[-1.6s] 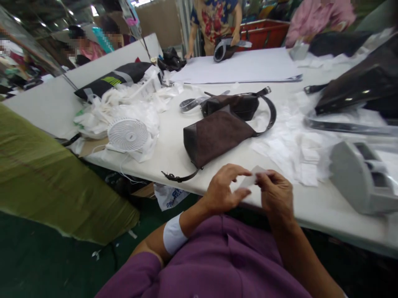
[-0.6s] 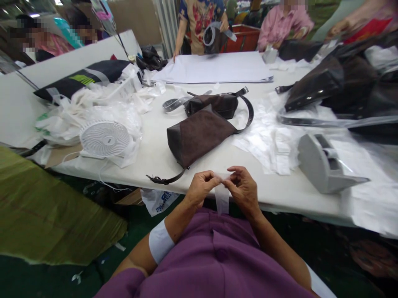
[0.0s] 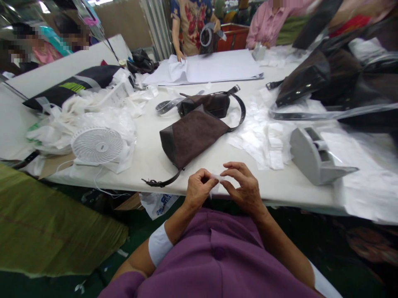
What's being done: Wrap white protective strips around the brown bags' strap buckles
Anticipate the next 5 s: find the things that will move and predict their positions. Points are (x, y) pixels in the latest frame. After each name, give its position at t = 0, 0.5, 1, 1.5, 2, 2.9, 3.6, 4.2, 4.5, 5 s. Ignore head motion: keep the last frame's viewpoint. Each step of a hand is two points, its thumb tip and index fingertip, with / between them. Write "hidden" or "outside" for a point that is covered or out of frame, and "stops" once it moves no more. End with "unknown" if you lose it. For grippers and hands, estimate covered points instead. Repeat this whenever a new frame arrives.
translucent white protective strip: (215, 185) (217, 188) (223, 197) (221, 197) (226, 191) (220, 188) (212, 192) (205, 192) (206, 192) (208, 189)
brown suede bag with black strap: (192, 136) (192, 136) (192, 136) (193, 131) (190, 132) (188, 134) (184, 133) stops
left hand: (218, 179)/(213, 182) (219, 180)/(215, 183) (192, 180)/(185, 176) (185, 158)/(181, 160) (198, 159)/(195, 157) (194, 166)/(194, 164) (190, 165)/(190, 163) stops
right hand: (225, 180)/(221, 176) (225, 179)/(223, 177) (229, 182)/(228, 183) (220, 180)/(216, 182) (214, 169)/(210, 174) (206, 169)/(204, 171) (200, 173)/(200, 173) (199, 173)/(199, 173) stops

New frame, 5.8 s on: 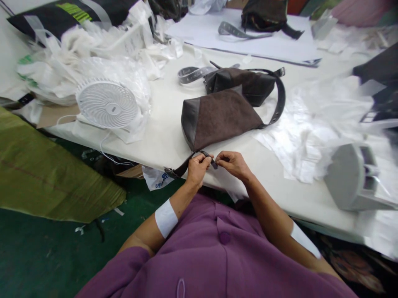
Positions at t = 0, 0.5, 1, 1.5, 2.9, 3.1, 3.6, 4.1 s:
translucent white protective strip: (228, 184) (223, 178) (214, 175) (211, 175) (204, 183) (205, 182) (210, 173) (206, 175)
left hand: (211, 158)/(213, 157) (203, 154)/(202, 160) (200, 156)/(199, 161) (203, 154)/(198, 159) (198, 163)/(193, 165) (199, 164)/(195, 164) (195, 159)/(193, 160) (198, 159)/(194, 160)
right hand: (218, 162)/(217, 164) (213, 160)/(215, 161) (205, 153)/(204, 152) (199, 153)/(201, 156) (194, 159)/(199, 161) (195, 158)/(199, 159) (194, 158)/(197, 159) (193, 156)/(196, 156)

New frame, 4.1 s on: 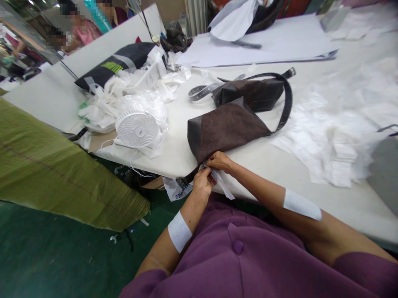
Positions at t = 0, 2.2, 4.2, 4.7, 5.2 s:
translucent white protective strip: (221, 182) (210, 187) (231, 192) (224, 191) (219, 190)
left hand: (212, 167)/(209, 168) (209, 168)/(208, 168) (233, 175)/(228, 171) unknown
right hand: (208, 165)/(210, 164) (204, 168)/(208, 167) (242, 165)/(241, 164) outside outside

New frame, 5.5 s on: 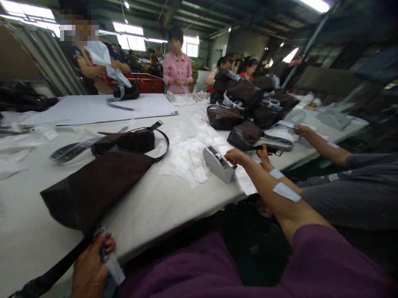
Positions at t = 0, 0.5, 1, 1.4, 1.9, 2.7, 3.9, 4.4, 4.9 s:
translucent white protective strip: (112, 263) (112, 263) (112, 263) (111, 267) (82, 291) (101, 287) (98, 282) (94, 289) (94, 285)
brown suede bag with black strap: (97, 189) (95, 189) (95, 189) (94, 191) (92, 188) (85, 198) (80, 201) (84, 198) (89, 192)
piece of clear tape: hidden (236, 164) (236, 167) (240, 178) (114, 238) (81, 255) (84, 248) (84, 254) (86, 244)
left hand: (111, 233)/(105, 236) (111, 233)/(104, 237) (111, 233)/(105, 236) (110, 233)/(104, 236) (82, 250)/(79, 255) (88, 255)/(91, 255) (83, 253)/(86, 258) (84, 253)/(88, 254) (92, 249)/(91, 249)
right hand: (224, 159)/(226, 159) (237, 161)/(241, 162) (237, 170)/(241, 172) (240, 176)/(243, 178) (117, 238)/(118, 237) (84, 254)/(90, 255) (94, 249)/(88, 244) (82, 257)/(92, 253) (86, 253)/(91, 248)

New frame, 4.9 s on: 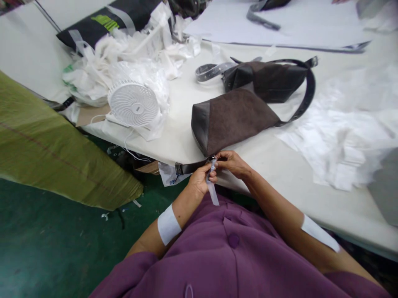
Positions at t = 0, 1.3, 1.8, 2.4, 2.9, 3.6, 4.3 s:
translucent white protective strip: (211, 187) (215, 191) (212, 197) (208, 196) (214, 197) (216, 203) (227, 200)
brown suede bag with black strap: (231, 119) (236, 121) (240, 121) (238, 122) (238, 122) (235, 127) (239, 128)
piece of clear tape: (215, 159) (227, 157) (226, 164) (230, 169) (228, 167) (229, 170) (230, 173)
left hand: (215, 164)/(214, 163) (221, 167)/(219, 170) (221, 169)/(222, 168) (216, 169)/(218, 170) (220, 170)/(221, 170) (224, 177)/(223, 176) (234, 175)/(227, 176)
right hand: (214, 165)/(215, 163) (233, 155)/(232, 157) (234, 156)/(221, 167) (233, 173)/(234, 175) (232, 167)/(232, 171) (224, 166)/(223, 168) (228, 175)/(230, 176)

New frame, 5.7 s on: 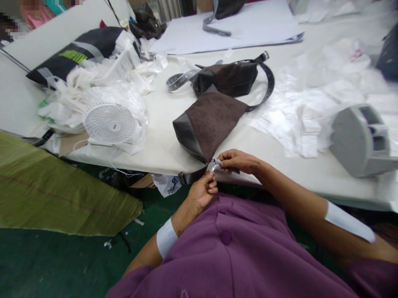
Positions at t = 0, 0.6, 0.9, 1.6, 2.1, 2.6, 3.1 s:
translucent white protective strip: (215, 166) (214, 163) (218, 168) (220, 165) (222, 164) (220, 159) (231, 172)
left hand: (213, 174)/(211, 175) (215, 168)/(214, 169) (220, 164)/(216, 165) (214, 168)/(219, 166) (218, 167)/(223, 165) (218, 163)/(221, 163) (222, 180)/(225, 177)

